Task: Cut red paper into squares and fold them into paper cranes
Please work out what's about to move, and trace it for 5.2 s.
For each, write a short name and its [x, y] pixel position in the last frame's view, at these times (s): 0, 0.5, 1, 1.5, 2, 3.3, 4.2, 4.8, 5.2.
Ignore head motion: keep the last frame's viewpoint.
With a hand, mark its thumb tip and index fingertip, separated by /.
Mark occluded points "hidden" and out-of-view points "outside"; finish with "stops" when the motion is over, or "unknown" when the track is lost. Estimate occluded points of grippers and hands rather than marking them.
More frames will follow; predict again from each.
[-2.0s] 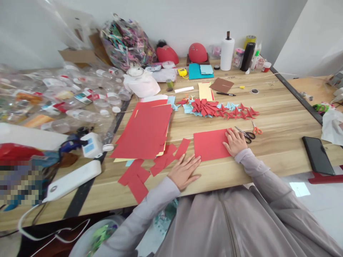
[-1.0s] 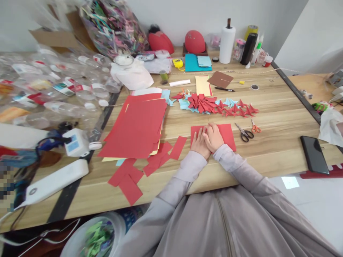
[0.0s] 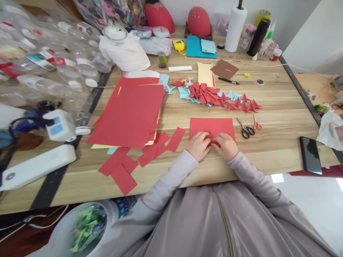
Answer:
red paper sheet: [212, 129] [212, 129] [216, 130] [218, 129] [208, 132] [201, 135] [216, 130] [209, 133] [200, 132]
left hand: [211, 143]/[211, 140] [211, 146]/[211, 145] [204, 145]/[203, 144] [186, 144]/[191, 141] [209, 147]/[209, 147] [211, 149]/[213, 147] [191, 141]/[197, 134] [208, 143]/[211, 142] [195, 143]/[203, 140]
right hand: [212, 142]/[211, 141] [214, 145]/[213, 146] [222, 143]/[218, 143] [226, 142]/[221, 142] [213, 147]/[213, 149] [216, 148]/[213, 149] [235, 138]/[231, 139] [218, 143]/[213, 143] [232, 138]/[227, 138]

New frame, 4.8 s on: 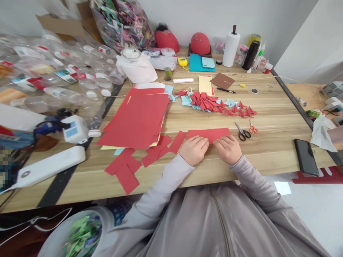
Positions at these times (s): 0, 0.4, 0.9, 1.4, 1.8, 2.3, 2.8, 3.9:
red paper sheet: [208, 135] [200, 134] [202, 135] [204, 135] [214, 131] [205, 125] [207, 131] [205, 131]
left hand: [207, 144]/[210, 144] [195, 144]/[202, 142] [197, 144]/[201, 143] [208, 146]/[210, 146] [181, 137]/[184, 138] [199, 131]/[197, 122] [202, 129]/[199, 127] [201, 129]/[197, 126]
right hand: [216, 144]/[212, 145] [229, 140]/[225, 141] [223, 143]/[219, 140] [219, 143]/[217, 145] [235, 138]/[231, 139] [233, 136]/[232, 136] [227, 139]/[228, 144] [226, 137]/[225, 144]

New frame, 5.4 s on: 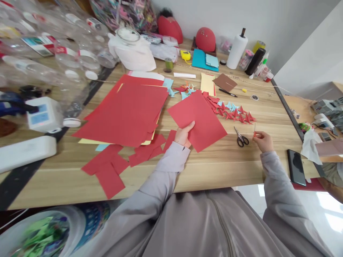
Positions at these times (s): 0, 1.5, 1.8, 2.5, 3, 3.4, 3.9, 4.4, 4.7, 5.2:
red paper sheet: [197, 120] [188, 117] [188, 118] [189, 118] [193, 117] [191, 117] [187, 115] [191, 116] [189, 112] [184, 111]
orange-handled scissors: [256, 133] [223, 134] stops
left hand: [195, 121]/[192, 118] [186, 118]/[185, 116] [186, 118]/[184, 116] [187, 119]/[185, 116] [196, 124]/[188, 117] [192, 119]/[184, 114] [185, 118]/[179, 117] [190, 120]/[182, 118] [191, 123]/[184, 116] [187, 118]/[181, 117]
right hand: [252, 137]/[253, 134] [228, 140]/[215, 142] [229, 141]/[216, 142] [228, 140]/[215, 140] [231, 139]/[210, 132] [230, 140]/[213, 135] [229, 142]/[214, 140] [229, 136]/[216, 135] [228, 137]/[216, 137] [227, 141]/[215, 139]

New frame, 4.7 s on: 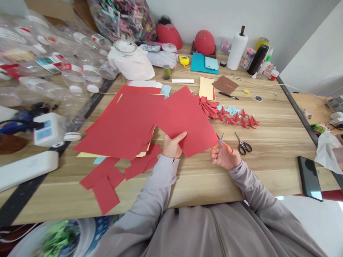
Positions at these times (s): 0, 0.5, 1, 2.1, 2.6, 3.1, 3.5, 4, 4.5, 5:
orange-handled scissors: [221, 146] [219, 146] [215, 150] [219, 148] [218, 148] [219, 147] stops
left hand: [187, 132]/[180, 125] [183, 127]/[178, 125] [184, 127]/[180, 126] [191, 134]/[185, 125] [186, 127]/[183, 125] [184, 128]/[181, 129] [184, 128]/[182, 131] [185, 128]/[182, 131] [183, 128]/[181, 130] [181, 128]/[178, 128]
right hand: [227, 147]/[214, 146] [226, 151]/[213, 149] [223, 157]/[210, 155] [225, 153]/[208, 140] [224, 155]/[209, 144] [227, 152]/[215, 150] [229, 148]/[213, 150] [230, 148]/[211, 150] [230, 146]/[214, 148] [229, 143]/[214, 147]

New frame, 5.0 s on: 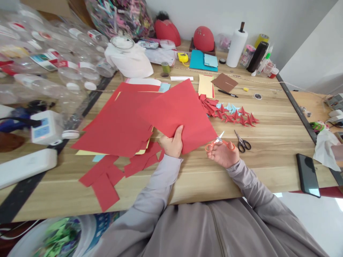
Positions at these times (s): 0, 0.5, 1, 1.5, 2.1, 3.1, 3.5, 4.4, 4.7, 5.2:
red paper sheet: [182, 116] [180, 114] [176, 116] [178, 117] [180, 118] [189, 122] [188, 121] [181, 120] [182, 120] [196, 130]
orange-handled scissors: [218, 142] [218, 142] [229, 136] [222, 144] [220, 144] [220, 145] [221, 143] [223, 145] [221, 145] [225, 146]
left hand: [180, 126]/[177, 126] [179, 126]/[177, 128] [175, 124]/[172, 124] [178, 124]/[177, 124] [180, 124]/[179, 125] [188, 128]/[186, 132] [187, 128]/[185, 130] [181, 125]/[179, 126] [182, 125]/[180, 126] [193, 134]/[189, 130]
right hand: [228, 140]/[213, 144] [230, 142]/[214, 143] [237, 136]/[225, 139] [230, 146]/[217, 148] [229, 146]/[216, 149] [228, 146]/[219, 148] [233, 141]/[223, 146] [232, 146]/[224, 153] [231, 146]/[221, 151] [230, 142]/[213, 138]

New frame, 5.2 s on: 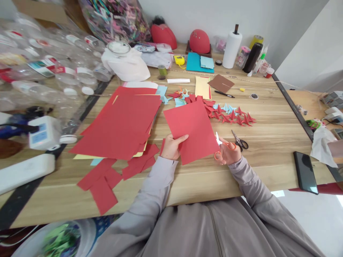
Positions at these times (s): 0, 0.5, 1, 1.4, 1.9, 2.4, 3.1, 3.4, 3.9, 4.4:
red paper sheet: [192, 131] [190, 131] [190, 131] [189, 130] [187, 128] [187, 127] [185, 125] [185, 126] [190, 130] [173, 127]
orange-handled scissors: [221, 146] [220, 146] [220, 146] [221, 145] [221, 145] [221, 144] [222, 143] [220, 143] [222, 144] [240, 129]
left hand: [190, 135]/[186, 131] [188, 131]/[184, 130] [188, 131]/[185, 131] [187, 131]/[183, 133] [186, 131]/[181, 131] [184, 130]/[180, 131] [183, 129]/[179, 130] [181, 129]/[178, 130] [185, 131]/[182, 132] [175, 129]/[170, 127]
right hand: [227, 142]/[210, 138] [227, 145]/[214, 147] [229, 144]/[216, 147] [228, 142]/[216, 147] [227, 141]/[217, 143] [227, 142]/[218, 143] [227, 136]/[220, 138] [226, 137]/[217, 140] [227, 137]/[218, 142] [244, 127]/[234, 132]

